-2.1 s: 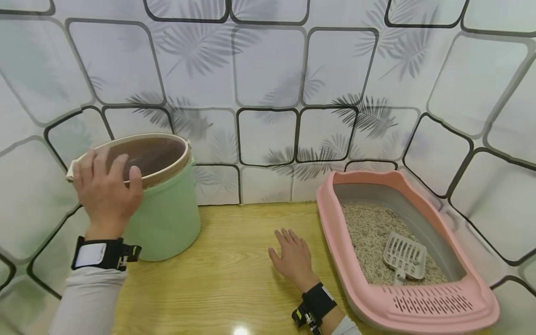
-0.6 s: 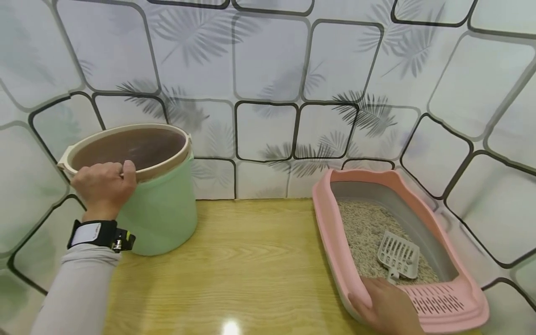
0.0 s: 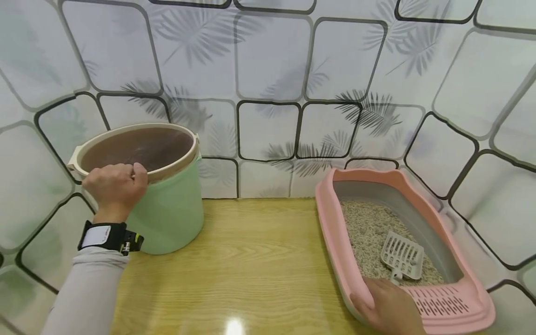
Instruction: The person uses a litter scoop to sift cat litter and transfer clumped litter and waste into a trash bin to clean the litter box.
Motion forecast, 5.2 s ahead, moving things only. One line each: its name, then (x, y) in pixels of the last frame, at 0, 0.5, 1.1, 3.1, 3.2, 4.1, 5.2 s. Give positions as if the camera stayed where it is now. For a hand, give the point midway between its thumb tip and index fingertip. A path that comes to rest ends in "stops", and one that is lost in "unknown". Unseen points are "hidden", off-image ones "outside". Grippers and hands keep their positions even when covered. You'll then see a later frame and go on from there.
green trash bin: (149, 188) (174, 188) (218, 187) (286, 188) (286, 188) (287, 187) (286, 183)
white slotted litter scoop: (401, 258) (401, 258) (401, 258) (401, 258) (401, 258) (394, 250) (360, 211)
left hand: (130, 175) (157, 174) (205, 174) (286, 176) stops

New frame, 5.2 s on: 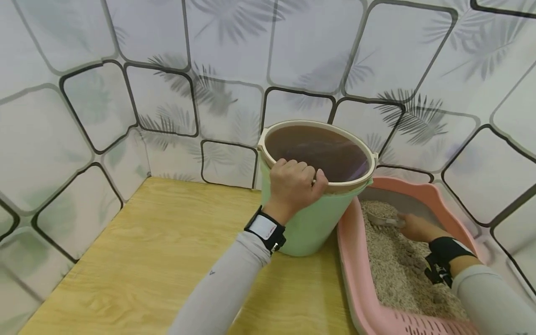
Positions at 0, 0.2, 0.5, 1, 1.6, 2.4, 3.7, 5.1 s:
white slotted litter scoop: (383, 221) hidden hidden hidden (436, 219) (450, 207) (419, 223) (347, 145)

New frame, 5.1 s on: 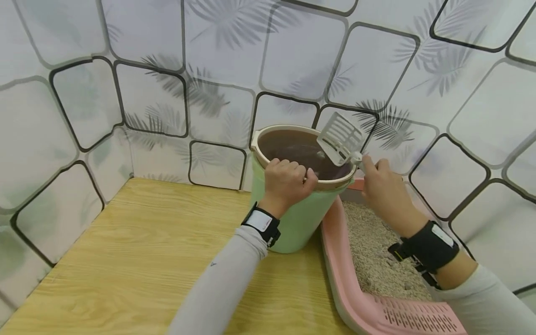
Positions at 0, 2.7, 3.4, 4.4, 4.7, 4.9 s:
white slotted litter scoop: (342, 142) hidden hidden (398, 202) (408, 194) (413, 189)

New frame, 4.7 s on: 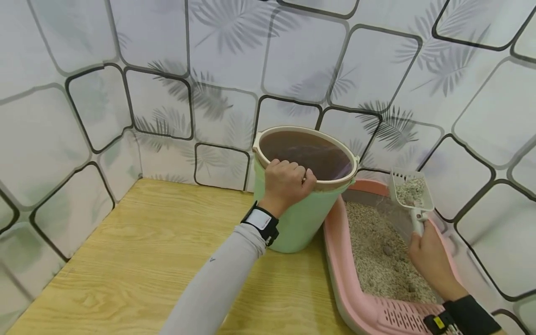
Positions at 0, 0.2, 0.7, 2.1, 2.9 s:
white slotted litter scoop: (413, 197) (418, 192) (415, 193) (398, 200) (395, 158)
right hand: (417, 226) (423, 224) (423, 227) (409, 230) (408, 182)

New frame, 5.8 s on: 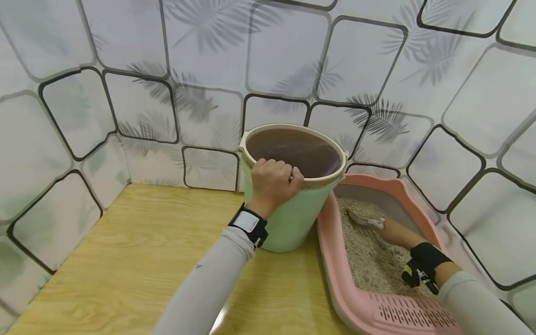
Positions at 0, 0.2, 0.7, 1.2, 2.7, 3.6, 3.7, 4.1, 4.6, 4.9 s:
white slotted litter scoop: (364, 221) (373, 218) (391, 213) (405, 197) (388, 203) (395, 195) (394, 197) (385, 190) (358, 140) (325, 149)
right hand: (380, 234) (392, 238) (407, 239) (413, 224) (402, 232) (406, 228) (403, 227) (400, 213) (375, 172) (357, 167)

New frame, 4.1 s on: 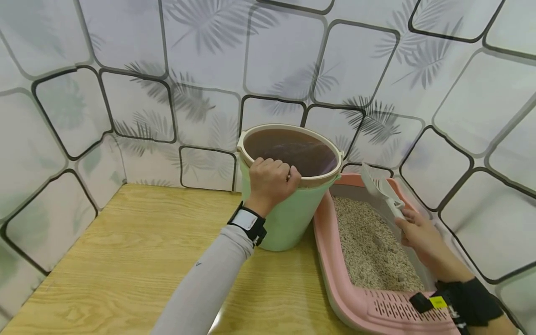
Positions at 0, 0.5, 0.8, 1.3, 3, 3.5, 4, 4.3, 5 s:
white slotted litter scoop: (379, 189) (353, 140) (322, 148) (317, 146) hidden hidden hidden (385, 219) (406, 194)
right hand: (393, 211) (370, 170) (352, 165) (347, 160) unknown

